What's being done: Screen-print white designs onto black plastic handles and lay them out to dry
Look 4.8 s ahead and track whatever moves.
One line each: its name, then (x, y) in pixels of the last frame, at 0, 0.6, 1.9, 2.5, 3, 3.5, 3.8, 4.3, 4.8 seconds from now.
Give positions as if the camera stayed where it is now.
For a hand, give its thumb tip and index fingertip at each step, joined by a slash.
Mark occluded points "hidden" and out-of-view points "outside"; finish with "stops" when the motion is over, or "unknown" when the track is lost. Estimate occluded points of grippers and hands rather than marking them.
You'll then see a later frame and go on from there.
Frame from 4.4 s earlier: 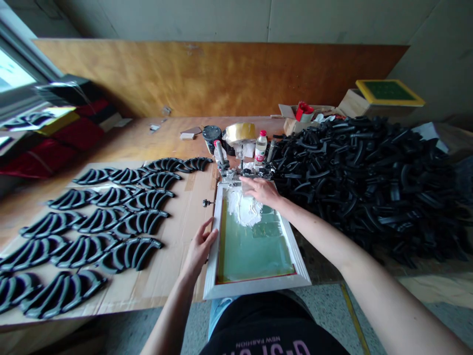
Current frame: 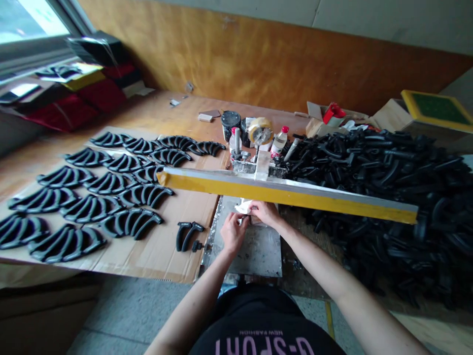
white wiping cloth: (244, 207) (245, 203) (247, 209) (256, 209) (267, 211) hidden hidden hidden hidden
black plastic handle: (242, 219) (248, 212) (245, 218) (248, 210) (253, 211) (253, 211) (253, 211) (253, 211) (298, 234)
left hand: (246, 218)/(244, 218) (247, 217)/(244, 217) (246, 217)/(245, 218) (247, 217)/(245, 217) (248, 217)/(245, 218) (243, 220)/(240, 226) (239, 226)/(238, 231) (248, 218)/(243, 216) (230, 232)/(223, 229)
right hand: (250, 211)/(247, 211) (246, 204)/(245, 205) (255, 214)/(246, 212) (259, 217)/(252, 217) (268, 217)/(261, 219) (299, 187)/(296, 186) (290, 167)/(288, 157) (262, 216)/(259, 212) (312, 244)/(305, 240)

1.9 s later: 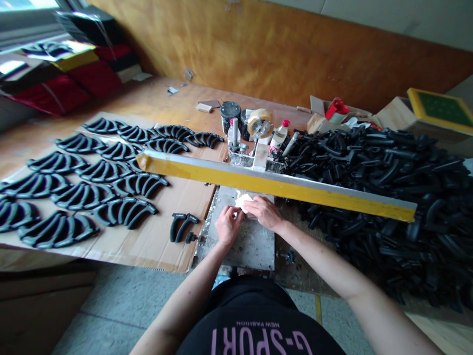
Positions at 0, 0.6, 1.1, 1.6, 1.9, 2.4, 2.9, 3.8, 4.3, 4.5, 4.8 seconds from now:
screen printing frame with yellow edge: (266, 181) (266, 181) (266, 181) (266, 181) (266, 181) (266, 181) (266, 181) (266, 181) (266, 181) (264, 177) (254, 225)
white wiping cloth: (243, 202) (252, 203) (263, 205) hidden hidden hidden hidden hidden hidden hidden hidden
black plastic handle: (241, 212) (243, 204) (248, 205) (249, 205) (249, 205) (249, 205) (293, 230) (277, 203) (250, 205) (246, 204) hidden
left hand: (242, 211)/(240, 211) (243, 211)/(240, 211) (243, 211)/(240, 211) (239, 213)/(235, 219) (234, 220)/(233, 224) (243, 211)/(239, 209) (224, 225)/(218, 221) (211, 219)/(208, 218) (203, 195)/(201, 193) (196, 162)/(206, 172) (197, 192)/(209, 196)
right hand: (251, 208)/(242, 206) (255, 211)/(248, 211) (264, 212)/(257, 213) (296, 182)/(293, 182) (289, 162)/(288, 152) (258, 211)/(255, 207) (306, 239)/(299, 235) (291, 205)/(289, 198) (253, 211)/(253, 202) (242, 209)/(244, 195) unknown

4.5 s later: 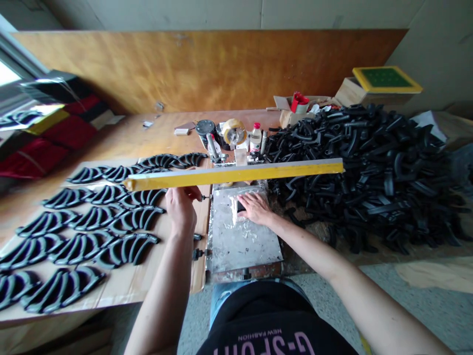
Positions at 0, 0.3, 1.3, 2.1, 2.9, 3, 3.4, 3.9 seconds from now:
screen printing frame with yellow edge: (238, 175) (244, 219) hidden (241, 176) (236, 176) (236, 176) (236, 176) (244, 227)
small wooden squeegee: (241, 158) (241, 158) (247, 205) (238, 158) stops
black plastic handle: (242, 207) hidden hidden (248, 206) hidden hidden hidden (167, 250)
black plastic handle: hidden hidden hidden hidden (294, 209) (293, 209) (244, 206) hidden
left hand: (179, 179)/(191, 186) (188, 206)/(202, 207) unknown

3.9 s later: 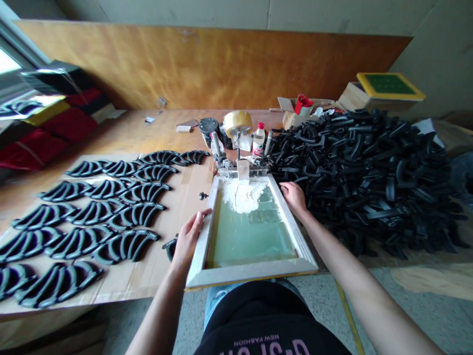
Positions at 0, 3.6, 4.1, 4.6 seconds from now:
screen printing frame with yellow edge: (248, 227) (249, 217) (248, 225) (247, 226)
small wooden squeegee: (243, 171) (243, 171) (248, 186) (245, 210)
left hand: (204, 213)/(211, 212) (186, 198)/(203, 201) (216, 227)/(213, 219) (216, 227)/(213, 220)
right hand: (279, 187)/(273, 183) (276, 186)/(273, 181) (248, 191)/(248, 190) (249, 208)/(247, 210)

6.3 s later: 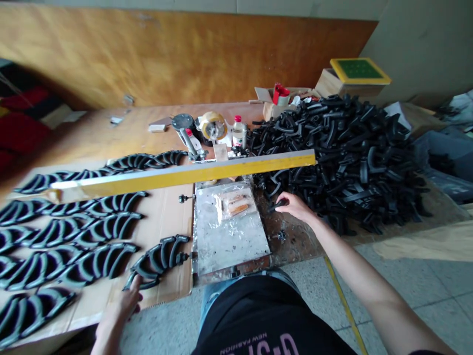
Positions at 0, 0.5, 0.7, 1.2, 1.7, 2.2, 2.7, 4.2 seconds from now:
screen printing frame with yellow edge: (211, 172) (211, 172) (213, 170) (231, 224) (230, 223) (230, 225) (231, 185) (218, 168)
small wooden squeegee: (220, 153) (220, 153) (220, 153) (220, 153) (225, 207) (223, 194) (221, 154) (221, 154)
black plastic handle: (157, 258) (157, 258) (157, 258) (157, 258) (157, 258) (157, 258) hidden (144, 255)
black plastic handle: (277, 205) (225, 207) (221, 209) hidden hidden hidden (221, 207) (84, 308)
black plastic handle: (166, 252) (166, 252) (166, 252) (166, 252) (166, 252) (166, 252) hidden (152, 240)
black plastic handle: (176, 248) (176, 248) (176, 248) (176, 248) (176, 248) (176, 248) hidden (167, 232)
right hand: (276, 210)/(275, 205) (234, 207)/(230, 205) (223, 215)/(219, 204) (242, 175)/(241, 160) (233, 207)/(231, 209) (224, 199)/(221, 194) (257, 176)/(257, 177) (151, 258)/(154, 248)

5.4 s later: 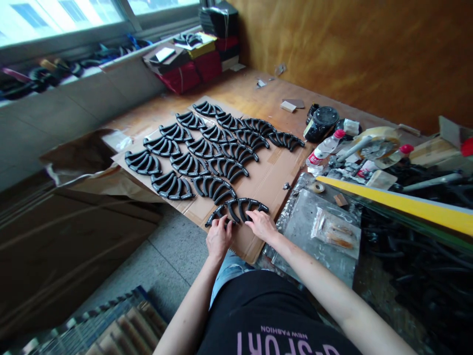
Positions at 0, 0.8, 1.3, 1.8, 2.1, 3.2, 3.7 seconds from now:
black plastic handle: (212, 219) (212, 217) (211, 216) (210, 214) (212, 214) (223, 211) (223, 211)
left hand: (231, 222)/(227, 216) (231, 221)/(229, 216) (225, 223)/(225, 214) (221, 227)/(222, 220) (220, 228)/(223, 224) unknown
right hand: (246, 223)/(246, 213) (236, 223)/(236, 213) (232, 223)/(236, 213) (230, 223)/(236, 214) (232, 221)/(239, 213) (262, 168)/(267, 160) (368, 258)/(358, 250)

